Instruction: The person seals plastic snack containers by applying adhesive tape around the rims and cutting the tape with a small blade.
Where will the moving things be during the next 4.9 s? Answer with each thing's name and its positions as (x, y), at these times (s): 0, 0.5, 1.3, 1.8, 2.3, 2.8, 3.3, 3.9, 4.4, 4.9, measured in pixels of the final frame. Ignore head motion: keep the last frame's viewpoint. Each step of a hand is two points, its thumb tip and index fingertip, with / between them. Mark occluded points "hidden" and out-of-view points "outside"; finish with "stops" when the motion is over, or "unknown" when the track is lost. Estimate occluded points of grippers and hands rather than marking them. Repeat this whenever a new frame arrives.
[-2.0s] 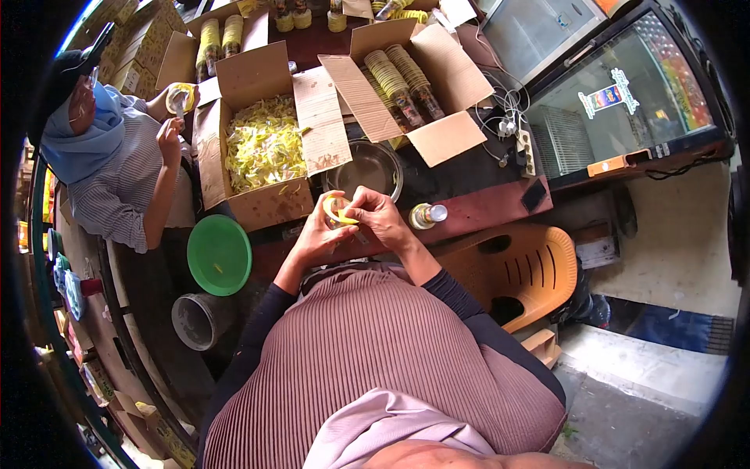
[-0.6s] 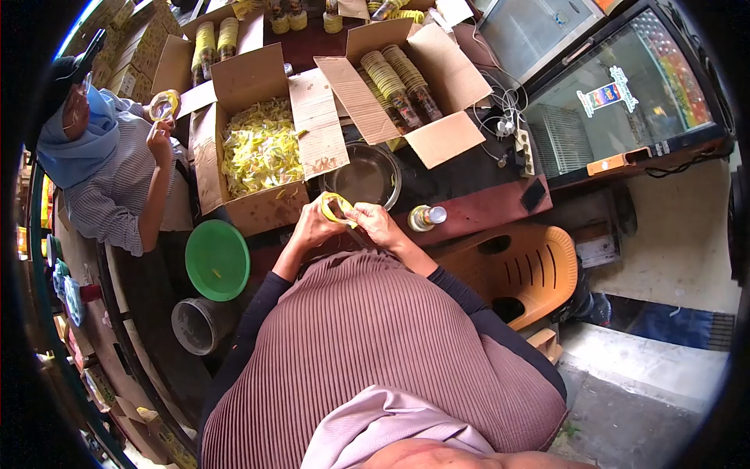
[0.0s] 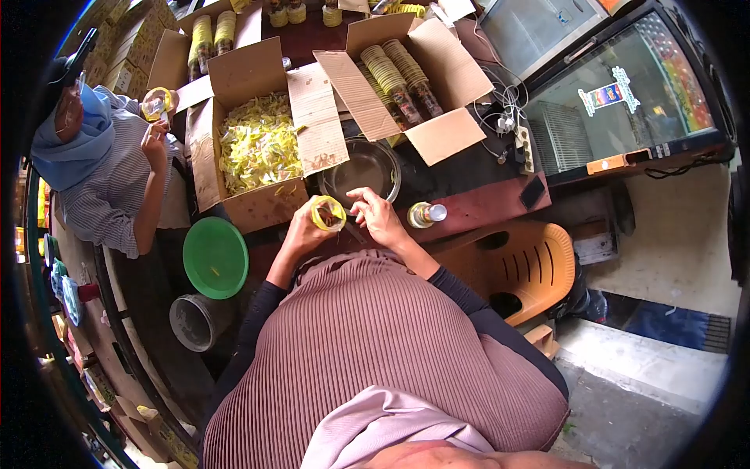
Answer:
clear plastic cup with yellow rim: (328, 215) (345, 215) (341, 211) (344, 217) (342, 227) (338, 233) (349, 228) (357, 251) (347, 240) (347, 214)
left hand: (339, 224)/(330, 202) (353, 223)/(342, 207) (351, 224)/(345, 199) (348, 227)/(335, 205) (348, 236)/(333, 217) (348, 246)/(329, 226) (361, 239)/(340, 219) (373, 267)/(359, 234) (360, 258)/(346, 228) (357, 223)/(335, 209)
right hand: (353, 202)/(353, 201) (346, 207)/(358, 204) (348, 195)/(352, 206) (348, 210)/(358, 211) (344, 215)/(353, 217) (339, 219)/(349, 221) (352, 199)/(355, 216) (346, 227)/(361, 228) (338, 222)/(353, 216) (331, 185)/(348, 199)

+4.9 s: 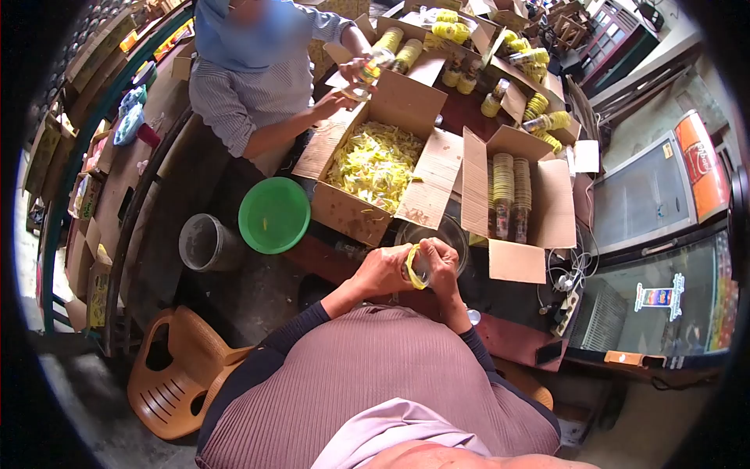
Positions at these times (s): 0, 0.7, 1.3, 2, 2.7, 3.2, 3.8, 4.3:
clear plastic cup with yellow rim: (416, 266) (389, 245) (355, 256) (352, 259) (348, 262) (342, 247) (339, 228) (359, 224)
small knife: (401, 289) (401, 289) (401, 289) (401, 289) (398, 286) (395, 283) (389, 264) (381, 235)
left hand: (417, 279)/(410, 256) (398, 253)/(389, 235) (374, 269)/(359, 245) (367, 276)/(357, 246) (363, 282)/(355, 251) (350, 263)/(349, 233) (340, 244)/(348, 217) (357, 229)/(371, 210)
right hand: (422, 237)/(426, 256) (453, 217)/(449, 208) (398, 177)/(403, 156) (389, 221)/(386, 212) (395, 295)/(401, 293) (392, 290)/(402, 291) (394, 291)/(397, 286) (397, 246)/(397, 240)

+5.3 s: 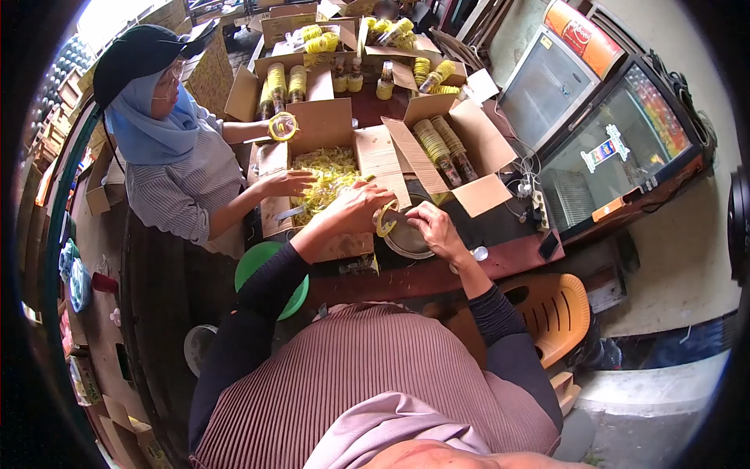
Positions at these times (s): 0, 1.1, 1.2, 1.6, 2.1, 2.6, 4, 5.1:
clear plastic cup with yellow rim: (382, 218) (389, 217) (391, 216) (398, 222) (387, 220) (389, 222) (375, 209) (355, 218)
small knife: (397, 216) (404, 218) (405, 218) (412, 222) (401, 219) (407, 218) (407, 211) hidden
left hand: (376, 223)/(392, 196) (384, 216)/(398, 199) (388, 217)/(400, 198) (397, 227)/(404, 206) (388, 231)/(388, 205) (388, 221)/(388, 205) (373, 206)/(373, 186) (357, 225)/(350, 199)
right hand: (410, 218)/(409, 213) (409, 222)/(405, 219) (411, 223)/(406, 220) (414, 230)/(409, 229) (400, 228)/(395, 227) (405, 222)/(403, 220) (402, 224)/(398, 218) (378, 215)/(376, 215)

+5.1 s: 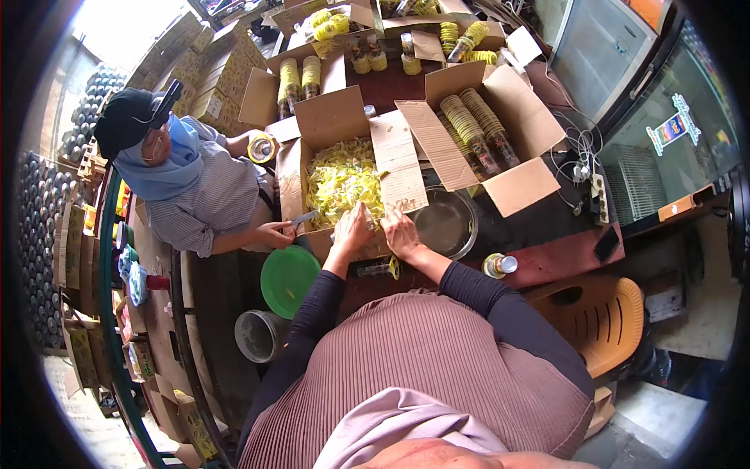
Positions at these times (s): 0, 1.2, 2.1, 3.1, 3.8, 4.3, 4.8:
clear plastic cup with yellow rim: (366, 222) (356, 219) (365, 213) (355, 241) (392, 265) (376, 261) (327, 266)
small knife: hidden hidden (377, 205) (400, 266) (403, 270) stops
left hand: (369, 229)/(359, 201) (366, 220)/(354, 203) (375, 224)/(360, 199) (361, 245)/(343, 226) (390, 267)/(381, 252) (387, 267)/(379, 254) (345, 268)/(331, 259)
right hand: (384, 220)/(385, 219) (386, 213)/(387, 210) (388, 206)/(385, 204) (405, 260)/(405, 251) (393, 257)/(401, 257) (382, 250)/(393, 255) (419, 188)/(421, 197)

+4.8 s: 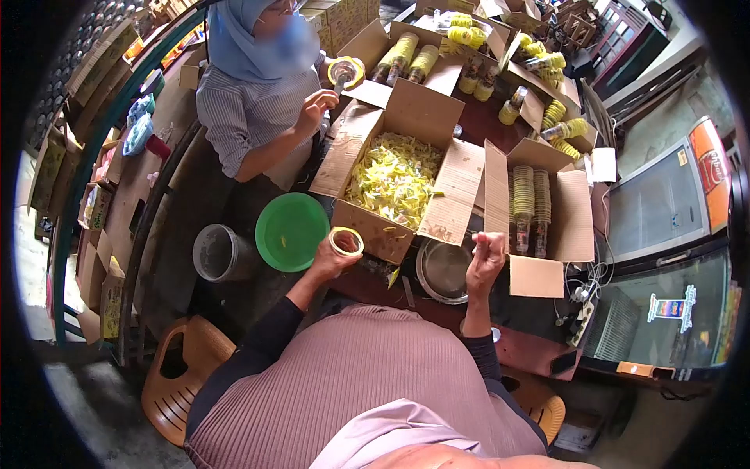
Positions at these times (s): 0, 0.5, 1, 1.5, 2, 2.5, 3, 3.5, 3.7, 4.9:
clear plastic cup with yellow rim: (345, 243) (354, 241) (335, 251) (331, 260) (339, 270) (347, 269) (352, 272) (355, 271) (354, 267) (385, 257)
small knife: (408, 291) (408, 291) (408, 291) (407, 288) (407, 286) (407, 290) (408, 291) (408, 293) (419, 264) (434, 259)
left hand: (361, 255)/(352, 239) (375, 255)/(358, 227) (354, 262)/(335, 238) (348, 268)/(332, 247) (355, 281)/(342, 258) (361, 280)/(350, 258) (365, 284)/(356, 261) (367, 284)/(358, 261) (368, 280)/(358, 258) (396, 271)/(391, 243)
right hand: (479, 234)/(473, 242) (420, 204)/(426, 187) (413, 212)/(417, 195) (401, 277)/(407, 276) (406, 299)/(415, 296) (415, 296)/(416, 292) (410, 301)/(415, 297) (407, 301)/(413, 299) (423, 279)/(428, 277) (439, 269)/(438, 262)

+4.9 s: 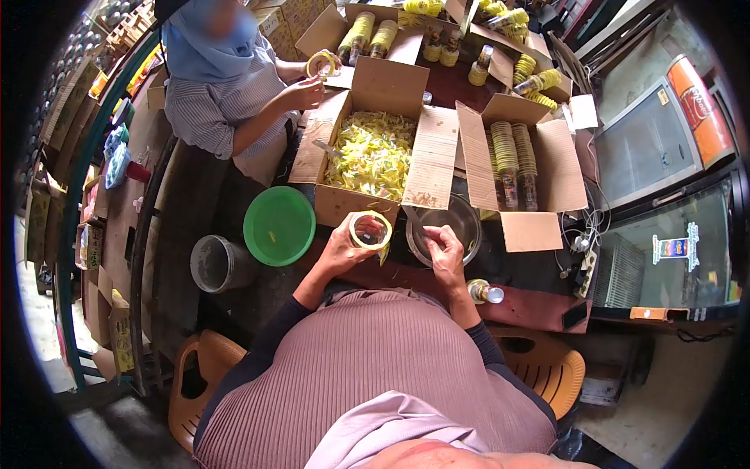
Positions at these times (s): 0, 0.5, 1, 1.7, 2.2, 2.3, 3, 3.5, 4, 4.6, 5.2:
clear plastic cup with yellow rim: (369, 231) (371, 218) (375, 206) (388, 208) (380, 195) (381, 198) (381, 200) (381, 211) (394, 207) (390, 206) (389, 221)
small knife: (418, 225) (407, 226) (411, 216) (418, 206) (419, 199) (420, 199) (407, 196) (407, 204) (418, 203) (410, 206) (405, 208)
left hand: (382, 244)/(373, 216) (386, 226)/(367, 207) (391, 216)/(366, 195) (399, 219)/(381, 193) (395, 203)/(374, 184) (393, 206)/(379, 186) (386, 202)/(382, 183) (385, 207)/(385, 202) (387, 207)/(392, 204) (382, 206)/(382, 204) (390, 213)/(390, 209)
right hand: (426, 235)/(424, 228) (413, 241)/(414, 233) (414, 236)/(415, 226) (415, 224)/(417, 213) (416, 220)/(418, 210) (416, 218)/(419, 208) (406, 210)/(408, 202) (405, 216)/(407, 211) (416, 208)/(418, 205) (408, 212)/(410, 204) (401, 218)/(405, 213)

